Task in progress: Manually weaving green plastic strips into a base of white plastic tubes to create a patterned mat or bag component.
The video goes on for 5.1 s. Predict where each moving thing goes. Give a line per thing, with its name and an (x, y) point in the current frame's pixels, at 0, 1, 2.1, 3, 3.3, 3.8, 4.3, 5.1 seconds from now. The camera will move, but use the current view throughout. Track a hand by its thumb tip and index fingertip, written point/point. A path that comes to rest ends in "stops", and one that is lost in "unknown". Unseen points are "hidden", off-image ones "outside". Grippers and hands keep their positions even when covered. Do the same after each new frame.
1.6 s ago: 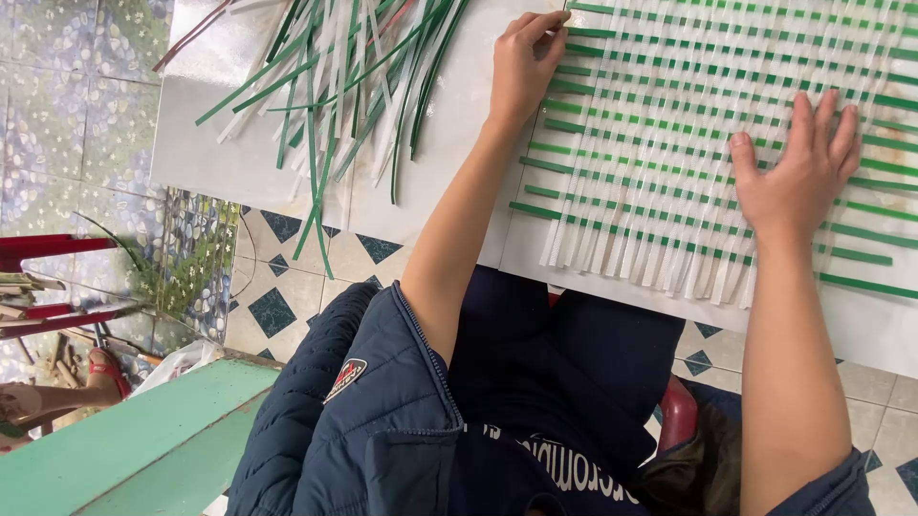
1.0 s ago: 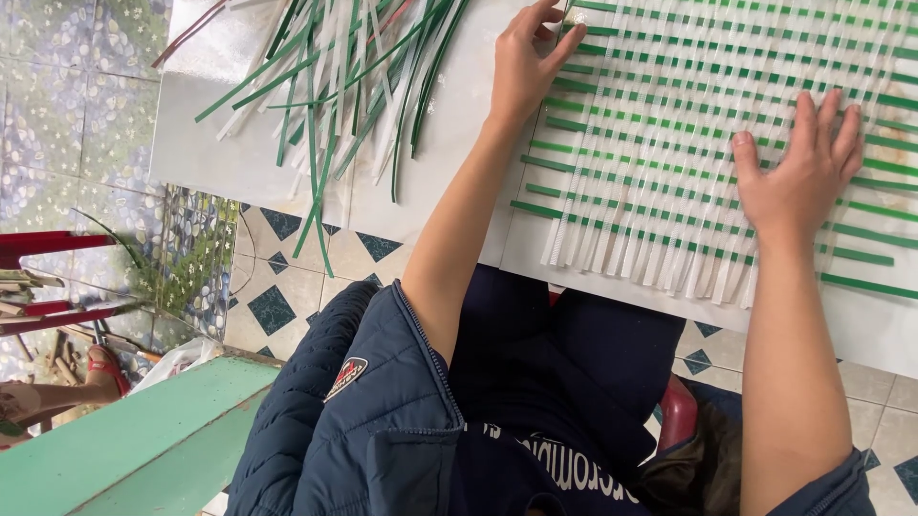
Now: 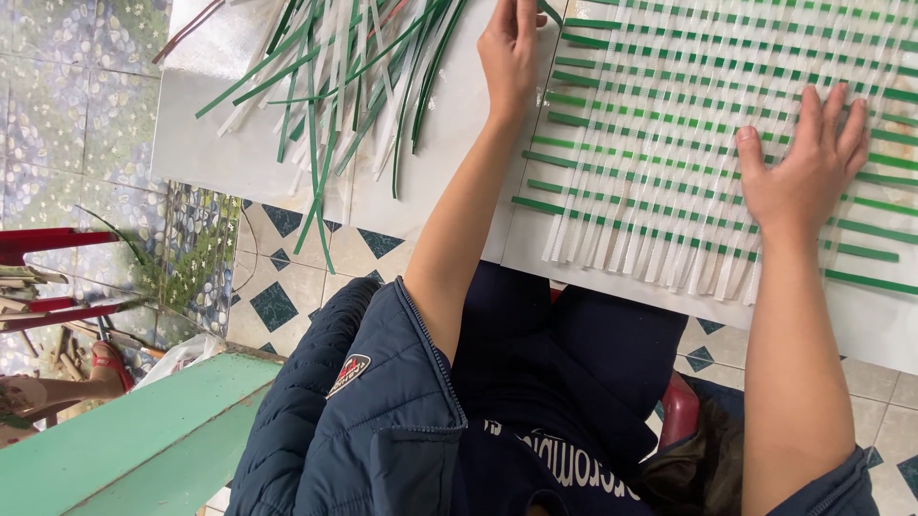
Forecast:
left hand: outside/(540, 14) (485, 4)/(516, 8) (488, 5)/(521, 12) (488, 3)/(525, 5) (488, 4)/(524, 6) (495, 2)/(530, 4) (573, 15)/(575, 25) outside/(462, 20)

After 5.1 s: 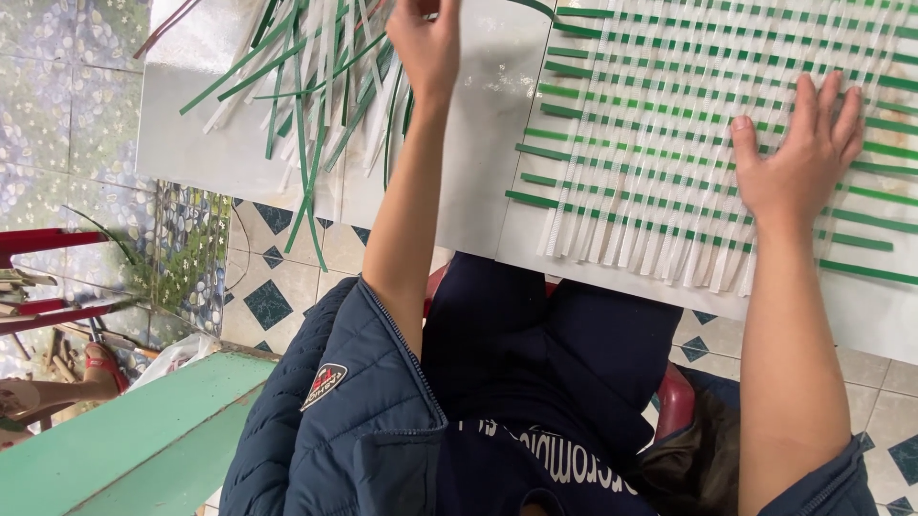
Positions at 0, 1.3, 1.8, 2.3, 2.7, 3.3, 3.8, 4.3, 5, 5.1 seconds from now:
long green plastic strip: (525, 3) (434, 2) (436, 4) (440, 9) (439, 10) (436, 11) (388, 21) (388, 24) (387, 24) hidden
left hand: outside/(450, 10) (300, 28)/(308, 30) (311, 76)/(297, 36) (305, 69)/(319, 49) (300, 66)/(315, 47) (288, 65)/(307, 45) (282, 69)/(297, 47) (283, 69)/(300, 46) (284, 68)/(301, 46) (292, 63)/(304, 45)

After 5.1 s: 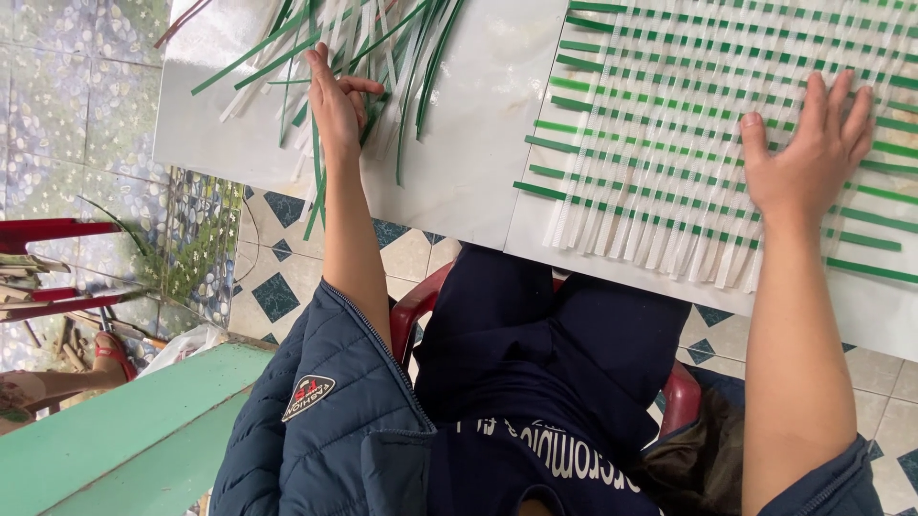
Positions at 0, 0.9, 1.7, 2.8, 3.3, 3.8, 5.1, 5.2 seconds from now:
green and white woven mat: (716, 105) (716, 105) (716, 105) (716, 105) (716, 105) (716, 105) (683, 93) (683, 94)
long green plastic strip: hidden hidden (413, 1) (392, 58) stops
left hand: (314, 54)/(324, 39) outside outside/(430, 38) (452, 32)/(459, 28) (477, 60)/(465, 34) (482, 68)/(464, 34) (487, 98)/(466, 60) (469, 96)/(463, 60)
right hand: (753, 113)/(812, 74) (755, 111)/(819, 73) (756, 110)/(818, 70) (756, 111)/(818, 72) (755, 112)/(815, 73) (755, 111)/(816, 71) (707, 99)/(774, 52) (709, 97)/(777, 51)

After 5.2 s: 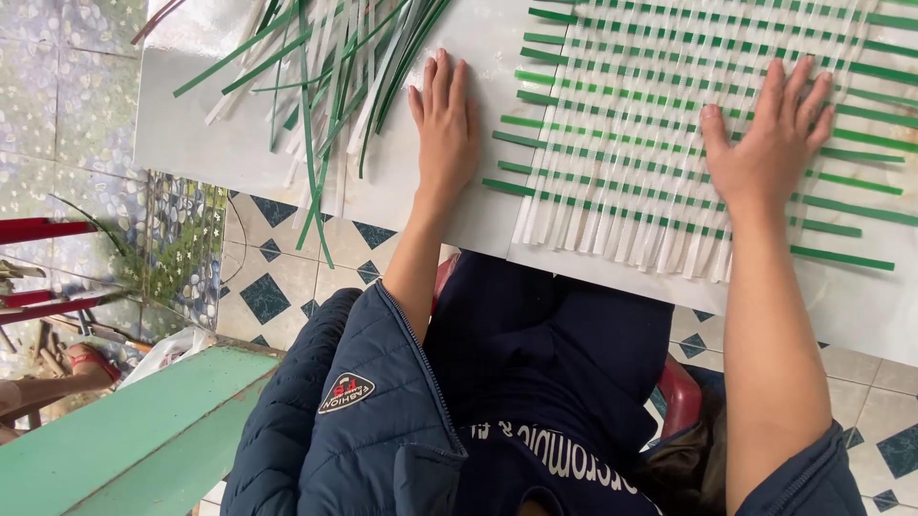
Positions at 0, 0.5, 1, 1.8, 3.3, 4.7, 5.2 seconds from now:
green and white woven mat: (684, 97) (691, 91) (702, 95) (750, 91) (737, 97) stops
left hand: (468, 98)/(462, 60) (467, 90)/(467, 57) (452, 93)/(450, 60) (438, 97)/(430, 65) (479, 85)/(475, 49) outside unknown
right hand: (712, 103)/(780, 57) (717, 100)/(786, 52) (729, 100)/(794, 54) (775, 104)/(841, 64) (759, 109)/(827, 68) stops

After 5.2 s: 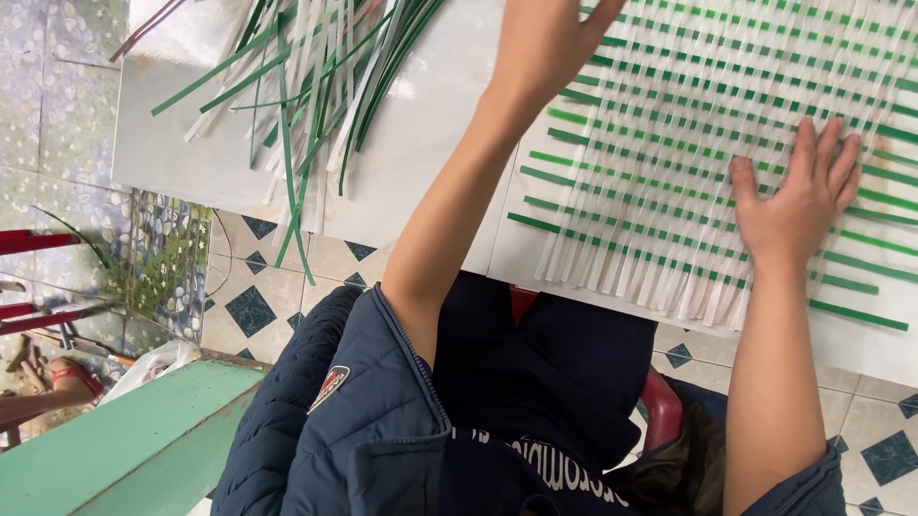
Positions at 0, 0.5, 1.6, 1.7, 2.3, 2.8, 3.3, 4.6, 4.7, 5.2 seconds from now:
long green plastic strip: (543, 9) (528, 10) outside stops

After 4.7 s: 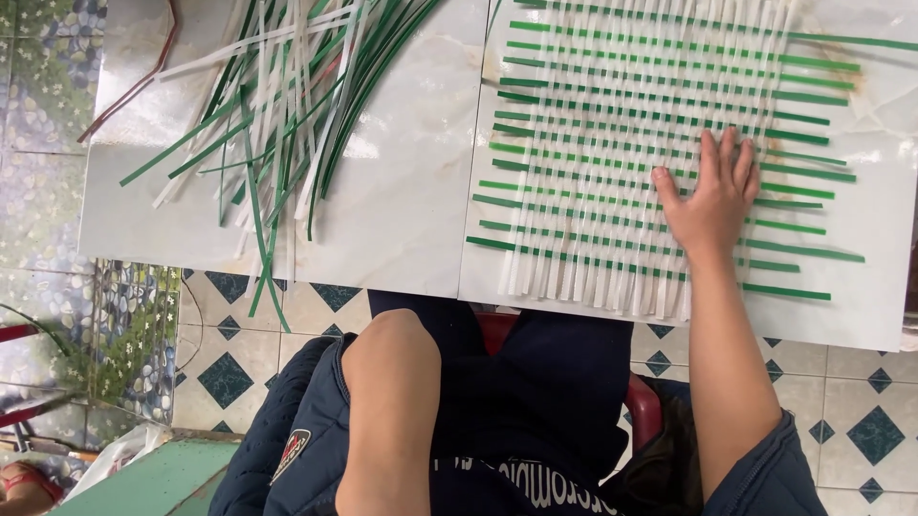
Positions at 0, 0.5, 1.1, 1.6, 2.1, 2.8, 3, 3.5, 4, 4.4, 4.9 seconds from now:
translucent white plastic strip: (207, 145) (207, 145) (207, 145) (207, 145) (207, 145) (214, 140) (213, 144) (215, 160) (190, 173) (102, 217) (87, 168)
left hand: (437, 170)/(440, 194) (468, 216)/(469, 233) outside/(621, 496) outside (297, 188)/(258, 171) (181, 206)/(153, 185) (173, 210)/(156, 190) (192, 219)/(180, 215) (133, 220)/(127, 219) outside/(8, 309) (45, 242)/(51, 244)

